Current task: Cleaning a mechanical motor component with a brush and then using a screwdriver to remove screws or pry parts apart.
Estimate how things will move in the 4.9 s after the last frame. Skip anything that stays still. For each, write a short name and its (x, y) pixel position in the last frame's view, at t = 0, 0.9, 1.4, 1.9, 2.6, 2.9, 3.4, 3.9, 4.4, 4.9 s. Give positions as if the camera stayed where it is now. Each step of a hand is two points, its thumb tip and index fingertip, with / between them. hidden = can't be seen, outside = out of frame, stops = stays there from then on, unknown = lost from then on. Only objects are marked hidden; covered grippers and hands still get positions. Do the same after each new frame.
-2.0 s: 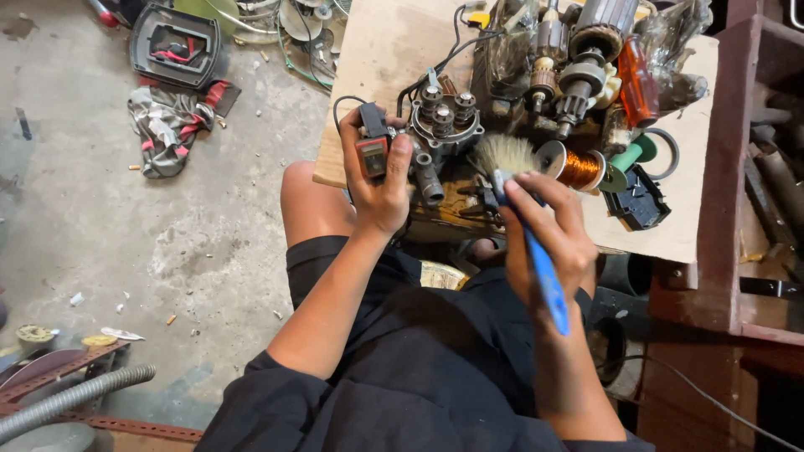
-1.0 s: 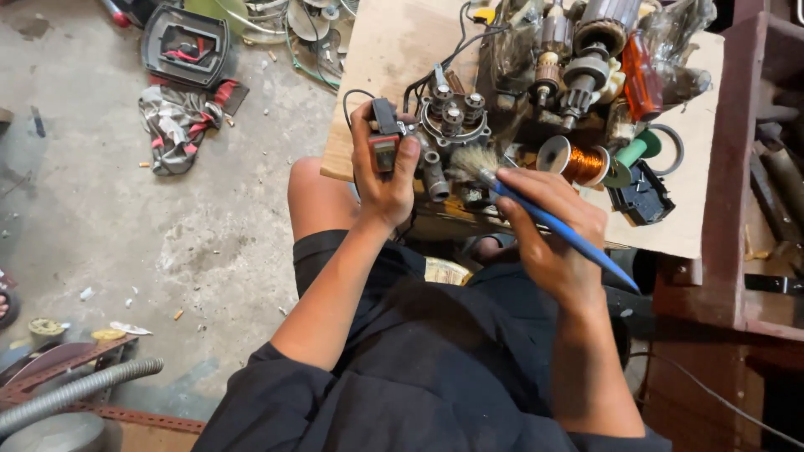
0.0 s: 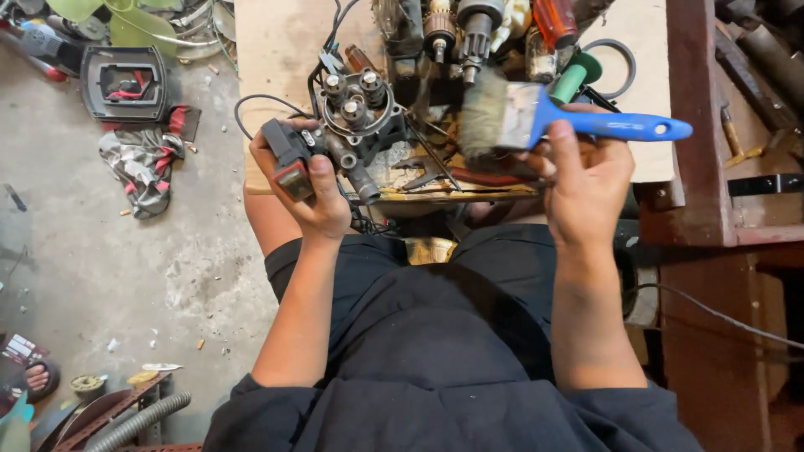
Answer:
metal pump head with black switch and wires: (339, 126) (336, 133) (342, 137) (347, 137) (323, 131) (311, 130) (303, 130) (320, 132) (345, 122) (349, 99)
blue-handled paintbrush: (565, 122) (512, 115) (512, 132) (669, 88) (605, 74) stops
thin red-handled screwdriver: hidden hidden hidden (449, 140) (449, 140) (449, 140) (459, 143) (477, 150) (460, 149) (459, 148)
spool of copper wire: (500, 117) (500, 117) (500, 117) (500, 117) (493, 121) (493, 121) (498, 120) (501, 119) (501, 119) (512, 97)
left hand: (318, 159)/(283, 124) (322, 164)/(282, 127) (337, 172)/(289, 130) (350, 175)/(300, 132) (290, 158)/(268, 128) (267, 155)/(254, 129) (261, 159)/(251, 135) (302, 165)/(269, 133) (348, 162)/(289, 124) (343, 143)/(294, 110)
right hand: (560, 118)/(569, 109) (462, 181)/(466, 174) (541, 139)/(517, 112) (643, 128)/(675, 96) (471, 155)/(474, 145) (461, 153)/(470, 141) (469, 152)/(480, 144) (489, 161)/(497, 153) (469, 150)/(482, 130) (526, 94)/(535, 77)

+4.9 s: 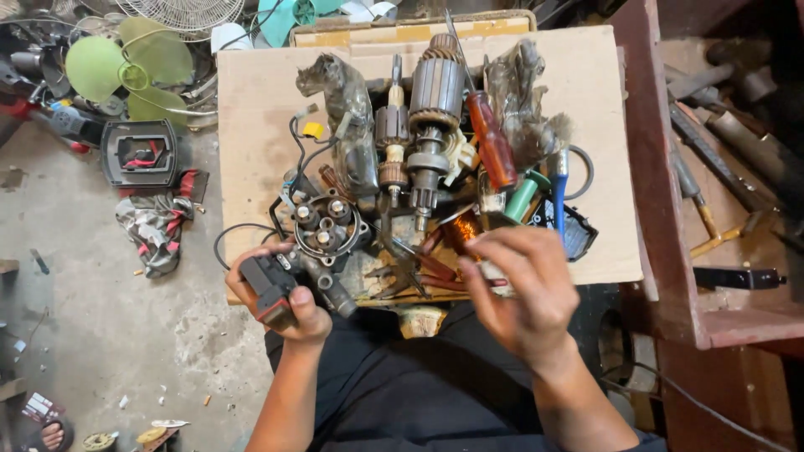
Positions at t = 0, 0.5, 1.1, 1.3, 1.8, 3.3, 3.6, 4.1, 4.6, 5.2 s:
metal pump head with black switch and wires: (309, 246) (305, 252) (281, 283) (275, 297) (282, 292) (284, 272) (290, 267) (288, 267) (284, 265) (287, 258)
large screwdriver with grimy clear handle: (491, 192) (491, 192) (492, 248) (479, 236) (531, 352) (417, 302) (473, 307) (424, 334) (433, 264) (471, 277)
left hand: (300, 296)/(260, 257) (305, 294)/(264, 260) (260, 328)/(246, 279) (253, 340)/(249, 286) (274, 359)/(261, 293) (274, 341)/(263, 280) (278, 336)/(265, 278) (280, 338)/(265, 279) (273, 333)/(262, 276) (271, 330)/(264, 273)
right hand: (462, 258)/(467, 247) (461, 225)/(484, 215) (473, 280)/(505, 263) (456, 250)/(473, 241) (512, 385)/(519, 344) (385, 325)/(384, 287) (471, 340)/(442, 293) (401, 363)/(377, 309) (414, 254)/(423, 254) (463, 264)/(460, 256)

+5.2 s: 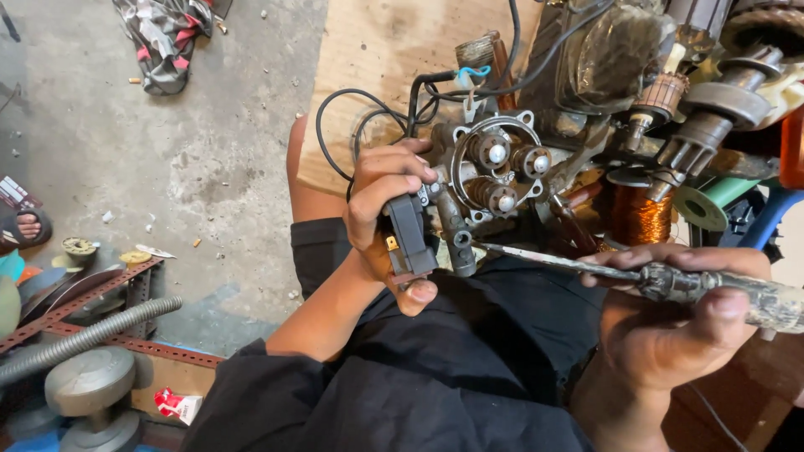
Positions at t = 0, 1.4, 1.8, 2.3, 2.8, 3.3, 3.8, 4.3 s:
metal pump head with black switch and wires: (467, 181) (453, 206) (459, 212) (449, 211) (473, 200) (482, 206) (479, 206) (471, 208)
large screwdriver with grimy clear handle: (672, 284) (660, 259) (602, 204) (706, 380) (651, 293) (629, 240) (589, 244) (589, 244)
thin red-handled screwdriver: (567, 223) (567, 223) (567, 223) (567, 223) (567, 223) (567, 223) (567, 223) (657, 272)
left hand: (421, 284)/(414, 188) (414, 298)/(406, 195) (425, 305)/(414, 202) (412, 308)/(404, 197) (426, 303)/(410, 195) stops
right hand: (720, 284)/(687, 258) (661, 272)/(659, 249) (520, 239)/(521, 220) (667, 437)/(708, 368) (612, 284)/(674, 293) (604, 235)/(650, 244) (552, 252)/(591, 254) (688, 321)/(705, 306)

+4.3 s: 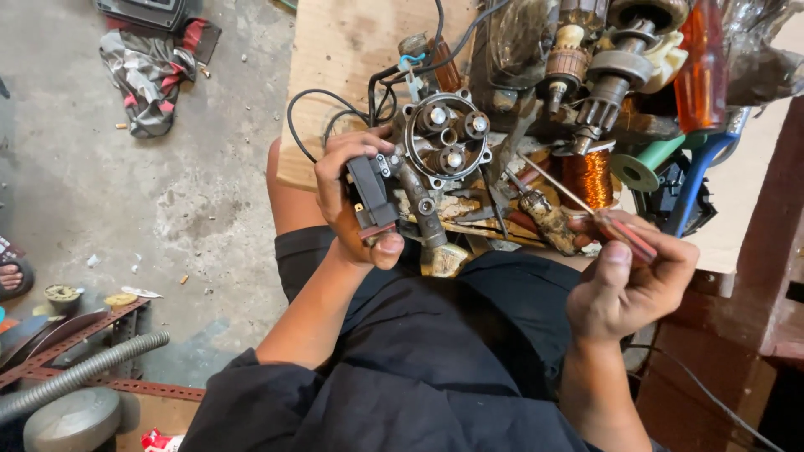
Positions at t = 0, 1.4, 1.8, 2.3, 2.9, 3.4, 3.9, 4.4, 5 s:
metal pump head with black switch and wires: (420, 154) (408, 152) (411, 155) (403, 156) (404, 155) (407, 148) (405, 154) stops
thin red-handled screwdriver: (597, 216) (524, 224) (490, 154) (429, 260) (514, 240) (500, 265) (517, 281) (490, 277) (532, 243)
left hand: (391, 239)/(371, 157) (381, 235)/(367, 155) (388, 237)/(371, 159) (386, 241)/(368, 157) (377, 235)/(365, 151) (377, 227)/(364, 147) (380, 233)/(366, 152) stops
right hand: (622, 247)/(637, 236) (537, 228)/(557, 220) (483, 154)/(494, 149) (406, 261)/(416, 239) (522, 250)/(550, 236) (496, 282)/(483, 272) (502, 286)/(500, 276) (474, 292)/(477, 261) (518, 240)/(521, 227)

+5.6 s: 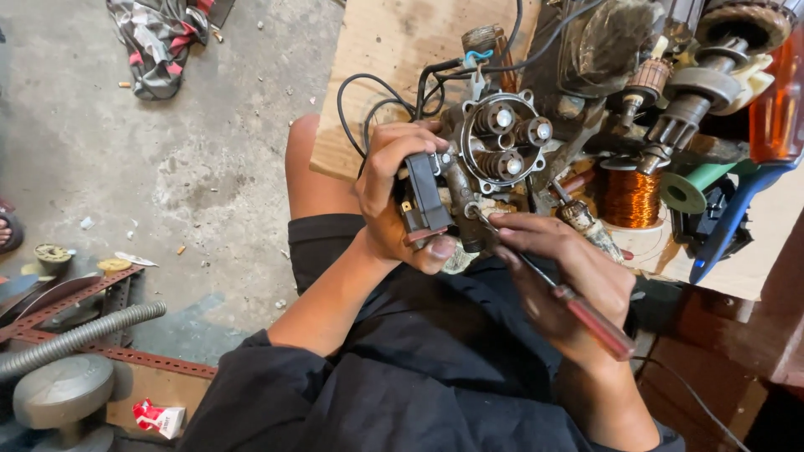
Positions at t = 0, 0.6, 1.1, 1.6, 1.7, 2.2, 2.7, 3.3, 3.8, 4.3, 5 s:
metal pump head with black switch and wires: (475, 158) (470, 158) (471, 160) (470, 161) (469, 160) (469, 162) (465, 158) (477, 164) (474, 171) (484, 168) (486, 177)
thin red-handled screwdriver: (559, 290) (578, 267) (587, 234) (552, 293) (576, 270) (579, 248) (585, 246) (566, 305) (549, 304) (581, 257) (548, 327)
left hand: (447, 248)/(430, 155) (441, 248)/(427, 153) (443, 245)/(427, 153) (447, 250)/(426, 154) (446, 247)/(428, 153) (448, 251)/(428, 155) (434, 239)/(423, 144) (451, 248)/(432, 155) (460, 261)/(432, 159) stops
right hand: (498, 253)/(504, 240) (508, 232)/(511, 227) (513, 224)/(523, 223) (498, 243)/(500, 243) (508, 237)/(511, 231) (508, 232)/(517, 222) (515, 227)/(526, 219) (506, 258)/(511, 257) (489, 251)/(495, 244) (518, 229)/(525, 225) (504, 263)/(509, 271)

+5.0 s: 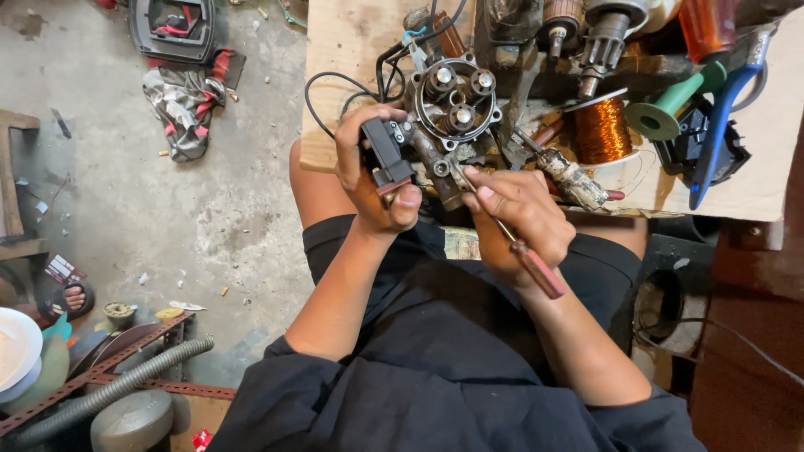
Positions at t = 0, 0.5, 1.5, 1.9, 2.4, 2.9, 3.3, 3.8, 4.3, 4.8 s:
metal pump head with black switch and wires: (430, 118) (427, 121) (444, 92) (443, 83) (444, 104) (427, 91) (422, 82) (421, 105) (420, 114) (416, 113)
thin red-handled screwdriver: (516, 245) (538, 222) (541, 181) (566, 169) (600, 185) (595, 165) (602, 165) (546, 206) (513, 201) (513, 195)
left hand: (417, 194)/(381, 119) (418, 202)/(384, 124) (414, 172)/(398, 101) (411, 165)/(396, 92) (413, 190)/(402, 108) (395, 175)/(388, 103) (389, 158)/(382, 97) (395, 187)/(384, 109) (408, 191)/(378, 105) (407, 194)/(378, 106)
right hand: (463, 193)/(470, 200) (475, 176)/(486, 175) (495, 188)/(510, 172) (552, 172)/(550, 167) (602, 190)/(586, 174) (595, 165)/(581, 163) (605, 157)/(588, 159) (543, 218)/(544, 195) (510, 220)/(510, 189) (514, 209)/(505, 188)

